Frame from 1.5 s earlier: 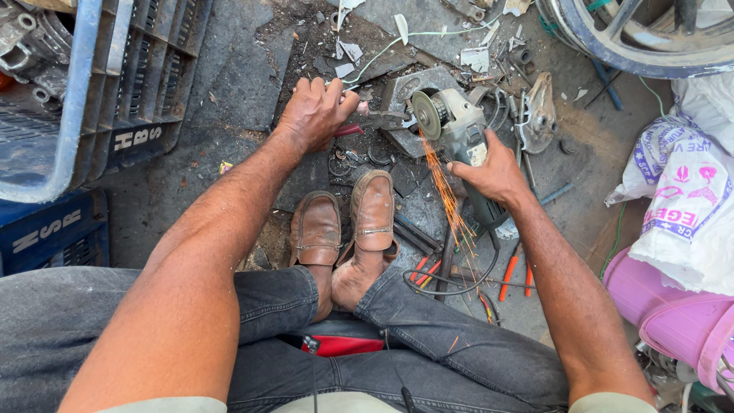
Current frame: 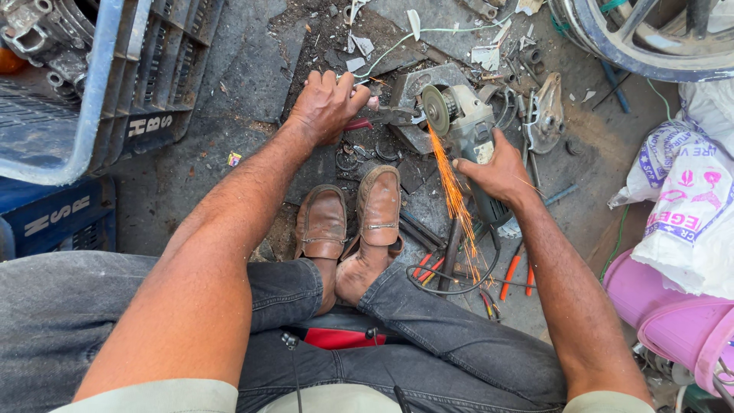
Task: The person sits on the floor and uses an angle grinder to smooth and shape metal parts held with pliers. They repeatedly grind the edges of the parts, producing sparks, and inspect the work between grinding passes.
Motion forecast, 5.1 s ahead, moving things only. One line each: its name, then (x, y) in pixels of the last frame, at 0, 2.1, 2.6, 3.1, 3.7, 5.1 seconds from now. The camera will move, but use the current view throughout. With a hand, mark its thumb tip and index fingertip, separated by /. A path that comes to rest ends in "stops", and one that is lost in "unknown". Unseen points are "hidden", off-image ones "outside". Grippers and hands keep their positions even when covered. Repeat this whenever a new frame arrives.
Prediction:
angle grinder: (475, 145) (611, 364) (610, 376) (601, 368) (583, 353) (583, 353)
pink-handled pliers: (373, 115) hidden hidden (340, 205) (427, 315) (385, 352)
small silver metal part: (417, 115) hidden hidden hidden (506, 295) (448, 390)
right hand: (446, 159)/(491, 115) (629, 352)/(600, 336) (634, 371)/(609, 363) (621, 368)/(617, 367) (649, 379)/(634, 360) outside/(514, 406)

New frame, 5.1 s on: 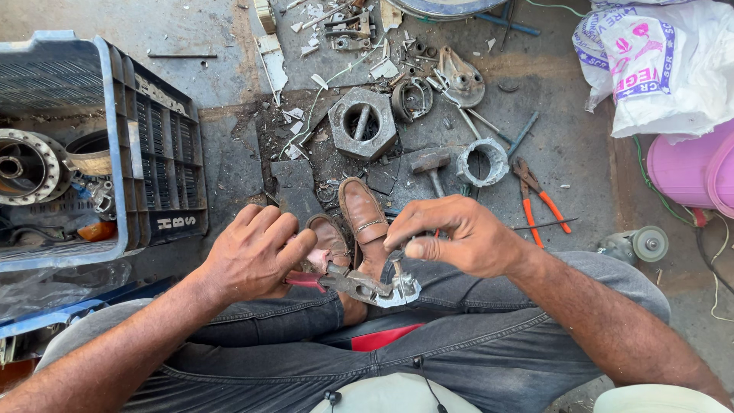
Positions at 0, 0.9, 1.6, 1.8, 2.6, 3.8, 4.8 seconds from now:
pink-handled pliers: (327, 275) (328, 279) (318, 243) (318, 235) (325, 227) (322, 240) (334, 230)
small silver metal part: (399, 290) (400, 292) (394, 239) (393, 230) (389, 206) (380, 212) (388, 210)
left hand: (293, 277)/(309, 238) (287, 280)/(310, 239) (293, 258)/(299, 211) (293, 252)/(301, 208) (310, 251)/(300, 202) (294, 290)/(317, 233) (327, 253)/(335, 212)
right hand: (409, 257)/(392, 250) (407, 243)/(395, 235) (412, 235)/(396, 227) (413, 231)/(402, 217) (396, 222)/(405, 201) (376, 232)/(383, 219) (446, 196)/(441, 151)

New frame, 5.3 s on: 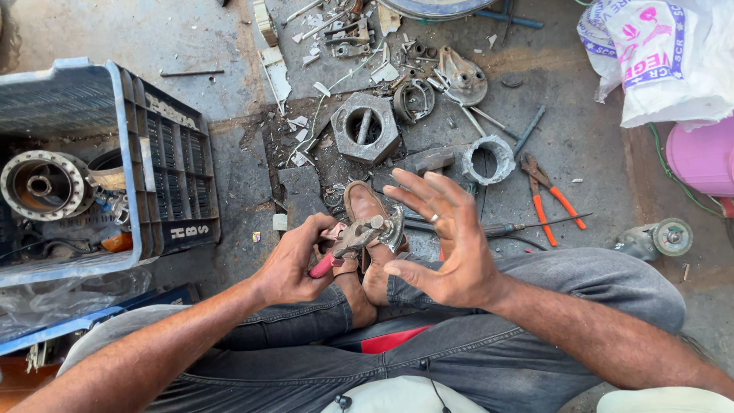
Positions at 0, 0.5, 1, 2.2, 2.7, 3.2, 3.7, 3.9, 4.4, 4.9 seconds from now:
pink-handled pliers: (338, 249) (339, 253) (347, 243) (318, 212) (319, 216) (317, 229) (323, 208) (324, 211) (281, 209) (292, 197)
small silver metal part: (393, 228) (396, 222) (399, 213) (340, 154) (343, 162) (349, 176) (362, 163) (362, 166) (344, 154) (323, 138)
left hand: (338, 264)/(337, 225) (324, 277)/(341, 226) (329, 279)/(342, 222) (327, 253)/(337, 222) (319, 258)/(338, 239) (307, 268)/(338, 256) (331, 257)/(339, 229) (334, 260)/(344, 235) (309, 232)/(309, 224) (323, 226)/(318, 231)
right hand: (392, 272)/(427, 177) (386, 255)/(424, 189) (378, 241)/(407, 197) (538, 161)/(550, 138) (517, 142)/(540, 131) (546, 155)/(587, 129) outside outside (681, 337)/(718, 341) (613, 249)/(599, 254)

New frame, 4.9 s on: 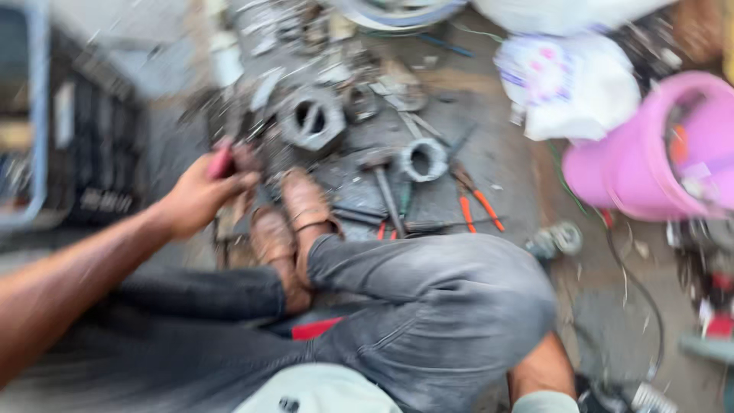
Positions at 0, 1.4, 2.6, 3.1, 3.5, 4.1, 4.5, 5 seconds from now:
angle grinder: (544, 243) (511, 160) (403, 134) (363, 135) (352, 130) stops
pink-handled pliers: (229, 143) (417, 179) (254, 122) (253, 128) stops
small silver metal part: (266, 89) (450, 130) (281, 106) (278, 108) stops
left hand: (259, 178)/(254, 183) (455, 222)/(429, 191) (247, 141)/(243, 129) (249, 148)/(246, 137) (250, 154)/(249, 141) stops
right hand: (518, 229)/(509, 238) (569, 170)/(494, 129) (357, 126)/(367, 114) (314, 126)/(332, 109) (299, 124)/(319, 109) (297, 123)/(318, 105) stops

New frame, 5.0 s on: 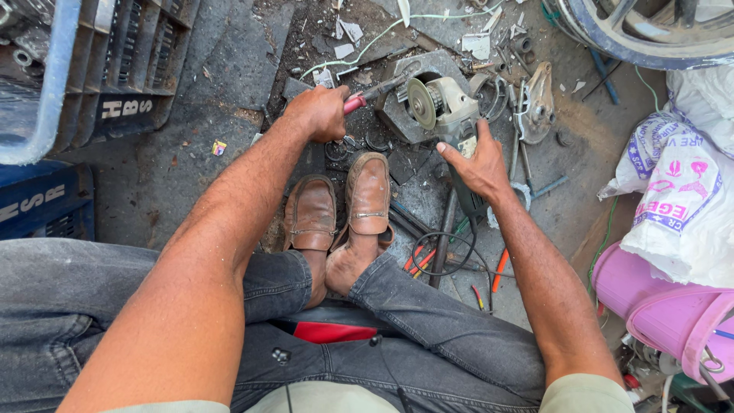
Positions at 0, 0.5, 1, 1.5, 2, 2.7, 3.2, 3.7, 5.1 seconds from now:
right hand: (431, 138)/(461, 110) (433, 141)/(461, 115) (434, 144)/(459, 120) (430, 145)/(458, 119) (430, 148)/(457, 123) (428, 147)/(455, 120) (428, 149)/(455, 122) (430, 151)/(456, 128) (430, 148)/(456, 121)

